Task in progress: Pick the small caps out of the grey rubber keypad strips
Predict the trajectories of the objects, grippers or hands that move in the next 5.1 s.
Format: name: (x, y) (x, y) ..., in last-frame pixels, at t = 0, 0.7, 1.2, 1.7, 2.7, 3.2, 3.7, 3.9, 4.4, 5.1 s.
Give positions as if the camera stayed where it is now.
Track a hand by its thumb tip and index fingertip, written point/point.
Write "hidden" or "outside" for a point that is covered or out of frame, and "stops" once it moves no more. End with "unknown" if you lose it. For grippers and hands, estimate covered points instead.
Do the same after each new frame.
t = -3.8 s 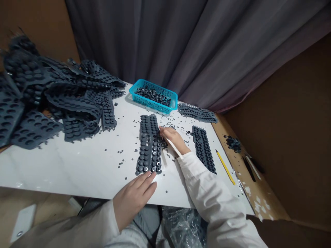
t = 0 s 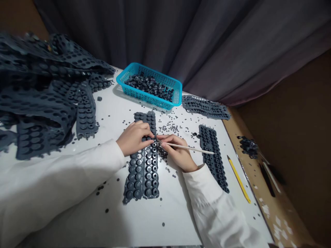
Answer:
right hand: (162, 143)/(163, 144) (163, 139)/(164, 139) (161, 138)/(161, 139) (159, 139)/(159, 140) (162, 138)/(162, 137) (160, 139)/(159, 138) (161, 137)/(161, 137) (162, 137)/(162, 137) (160, 138)/(160, 138) (159, 138)/(158, 138)

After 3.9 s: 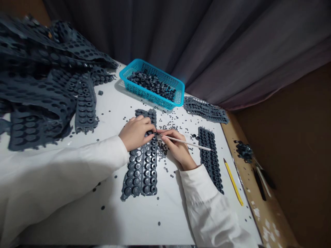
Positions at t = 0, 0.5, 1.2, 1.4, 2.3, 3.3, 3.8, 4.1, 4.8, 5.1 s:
thin white stick tool: (185, 143) (184, 143) (183, 145) (179, 151) (192, 145) (181, 143) (169, 157) (168, 163) (177, 157) (176, 158)
left hand: (153, 134)/(154, 132) (153, 133)/(153, 133) (152, 133)/(153, 133) (152, 133)/(153, 132) (153, 134)/(154, 132) (147, 132)/(149, 131) (148, 133)/(149, 131) (147, 133)/(149, 130) (147, 139)/(145, 139) (146, 217)/(160, 195)
right hand: (162, 136)/(162, 137) (161, 137)/(160, 137) (160, 137)/(159, 137) (158, 139)/(154, 138) (170, 131)/(169, 131) (157, 138)/(158, 138) (151, 142)/(150, 142) (153, 141)/(151, 141) (154, 146)/(153, 145) (153, 146)/(152, 146)

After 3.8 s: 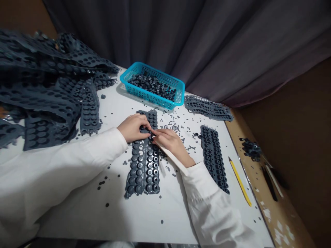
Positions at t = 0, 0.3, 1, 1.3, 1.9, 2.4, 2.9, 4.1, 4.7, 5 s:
thin white stick tool: (171, 156) (170, 162) (178, 156) (177, 157) (174, 156) (175, 195) (177, 183) (175, 187) (179, 179) (176, 186)
left hand: (149, 133)/(150, 131) (148, 134)/(150, 131) (148, 139)/(146, 139) (149, 215)/(163, 193) (143, 241)/(165, 200) outside/(159, 215) (137, 218)/(152, 203) (139, 212)/(150, 203) stops
right hand: (153, 142)/(151, 142) (154, 141)/(152, 141) (155, 145)/(154, 145) (154, 145)/(153, 146) (161, 136)/(157, 135) (157, 169)/(154, 169) (154, 166)/(154, 166) (155, 161)/(152, 161) (155, 164)/(154, 164) (156, 159)/(152, 159)

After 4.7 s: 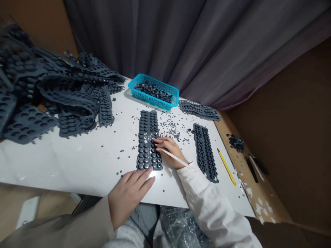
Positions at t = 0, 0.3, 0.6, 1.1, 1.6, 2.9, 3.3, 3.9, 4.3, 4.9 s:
thin white stick tool: (176, 158) (174, 165) (182, 156) (176, 165) (178, 161) (174, 183) (188, 175) (182, 180) (175, 190) (188, 176)
left hand: (146, 183)/(154, 178) (146, 183)/(154, 178) (146, 183)/(154, 178) (143, 185)/(154, 178) (143, 186)/(153, 178) (142, 188)/(153, 178) (141, 190)/(154, 178) stops
right hand: (157, 148)/(156, 149) (158, 146)/(155, 147) (163, 143)/(162, 143) (158, 153)/(156, 153) (164, 146)/(162, 146) (159, 156)/(155, 159) (163, 162)/(162, 161) (158, 164)/(158, 164) (161, 159)/(157, 158) (162, 168)/(159, 167)

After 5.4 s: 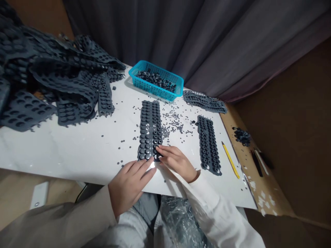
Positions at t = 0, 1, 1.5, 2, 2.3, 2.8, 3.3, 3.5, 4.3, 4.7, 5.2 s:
thin white stick tool: (184, 182) (183, 181) (180, 189) (178, 187) (188, 166) (190, 180) (185, 198) (182, 199) (179, 199) (195, 175) (188, 182)
left hand: (144, 182)/(155, 169) (144, 184)/(155, 169) (144, 183)/(155, 169) (144, 183)/(155, 169) (144, 184)/(156, 169) (146, 184)/(156, 165) (146, 184)/(155, 163) (147, 184)/(156, 163) (147, 185)/(156, 164) stops
right hand: (161, 162)/(159, 163) (160, 161)/(159, 162) (161, 159)/(159, 160) (161, 156)/(158, 157) (170, 151)/(168, 150) (163, 168)/(162, 167) (160, 166)/(161, 168) (160, 165)/(159, 169) (160, 163)/(158, 165) (167, 165)/(164, 164) (161, 168)/(159, 167)

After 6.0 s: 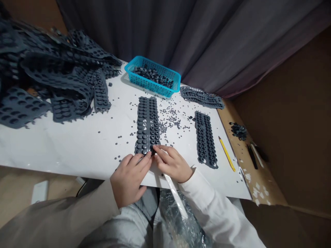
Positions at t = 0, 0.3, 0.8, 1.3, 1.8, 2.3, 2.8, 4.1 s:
thin white stick tool: (175, 193) (187, 161) (191, 150) (185, 153) (182, 155) (188, 152) (188, 143) (185, 145)
left hand: (146, 179)/(152, 158) (146, 179)/(155, 157) (146, 178)/(155, 157) (147, 181)/(155, 158) (147, 181)/(154, 157) (147, 181)/(155, 159) (150, 141)/(150, 140) (154, 139)/(151, 140)
right hand: (157, 158)/(154, 160) (173, 143)/(169, 140) (166, 142)/(166, 143) (160, 144)/(160, 147) (159, 146)/(158, 147) (167, 140)/(166, 140) (166, 135)/(166, 137) (163, 141)/(163, 142)

